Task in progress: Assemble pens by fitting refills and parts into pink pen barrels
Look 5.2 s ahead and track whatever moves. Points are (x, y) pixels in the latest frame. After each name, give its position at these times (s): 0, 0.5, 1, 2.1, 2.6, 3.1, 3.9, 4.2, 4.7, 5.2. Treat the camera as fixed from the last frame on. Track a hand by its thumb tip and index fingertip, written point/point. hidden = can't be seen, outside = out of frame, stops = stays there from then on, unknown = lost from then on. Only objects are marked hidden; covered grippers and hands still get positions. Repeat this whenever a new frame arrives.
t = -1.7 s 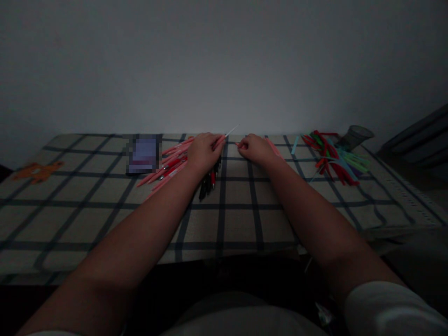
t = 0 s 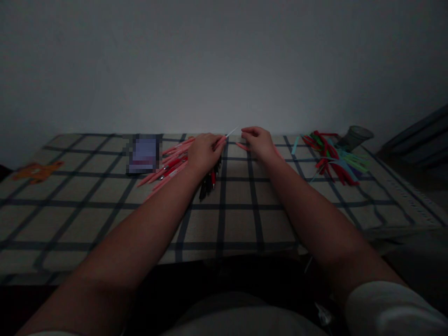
right hand: (242, 134)/(240, 131) (241, 126)/(241, 124) (240, 126)/(239, 124) (238, 129)/(239, 126) (237, 128)/(240, 120) (235, 132)/(238, 121) (233, 131)/(237, 121) (238, 122)/(239, 122) (241, 141)/(238, 137) (239, 146)/(238, 149)

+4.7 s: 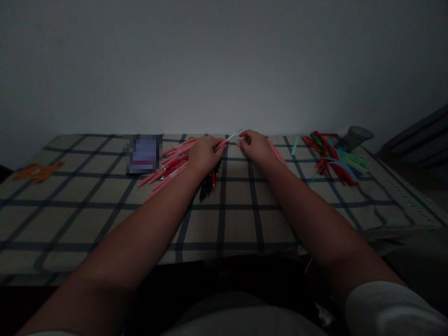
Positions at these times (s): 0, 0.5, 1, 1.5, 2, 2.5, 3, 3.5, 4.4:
pink pen tip section: (240, 146) (240, 146) (246, 133) (250, 126) (248, 126) (243, 129) (241, 131) (235, 136) (233, 140)
right hand: (241, 142)/(238, 137) (239, 147)/(238, 150) (244, 136)/(241, 130) (252, 119)/(255, 122) (248, 119)/(252, 123) (244, 122)/(248, 126) (241, 124)/(246, 128) (232, 133)/(238, 133) (231, 132)/(241, 137)

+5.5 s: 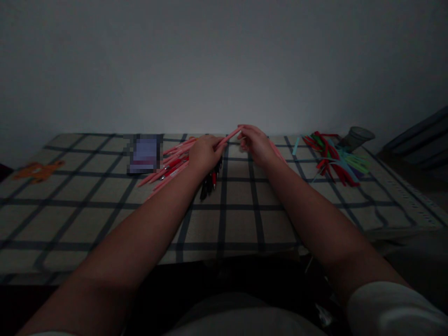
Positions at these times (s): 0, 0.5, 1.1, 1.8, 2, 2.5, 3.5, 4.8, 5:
right hand: (238, 125)/(239, 130) (237, 129)/(241, 135) (237, 129)/(241, 138) (235, 124)/(242, 140) (235, 124)/(242, 140) (238, 122)/(242, 140) (236, 125)/(242, 137) (233, 125)/(240, 138) (233, 124)/(236, 135)

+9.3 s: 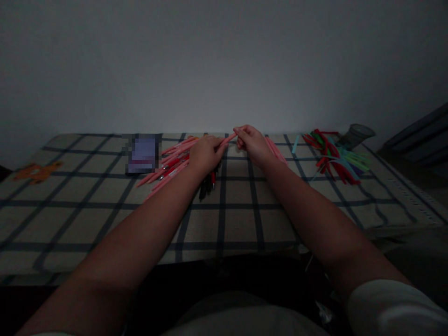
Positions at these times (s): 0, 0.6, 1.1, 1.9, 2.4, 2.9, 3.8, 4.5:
right hand: (231, 124)/(238, 134) (230, 124)/(239, 133) (230, 123)/(240, 133) (231, 124)/(240, 133) (231, 123)/(239, 134) (231, 124)/(239, 134) (231, 124)/(239, 134) (236, 122)/(234, 124)

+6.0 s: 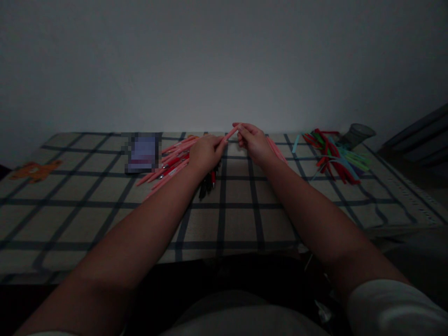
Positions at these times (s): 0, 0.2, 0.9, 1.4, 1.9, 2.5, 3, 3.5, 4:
pink pen barrel with white refill: (223, 141) (223, 141) (223, 141) (223, 141) (234, 142) (236, 141) (253, 137) (271, 137) (275, 150)
pink pen tip section: (234, 130) (234, 130) (234, 131) (236, 131) (248, 124) (245, 121) (257, 114) (266, 126) (267, 137)
left hand: (227, 142)/(226, 144) (227, 142)/(226, 144) (227, 142)/(227, 140) (229, 142)/(228, 141) (235, 151)/(237, 139) (235, 158)/(238, 137) (237, 158)/(240, 147) (236, 154)/(237, 150) (229, 147)/(231, 146)
right hand: (234, 122)/(232, 126) (234, 122)/(232, 126) (231, 123)/(229, 129) (226, 129)/(226, 135) (245, 115)/(239, 125) (235, 122)/(237, 119) (253, 113)/(251, 123) (264, 125)/(268, 133) (263, 137)/(268, 139)

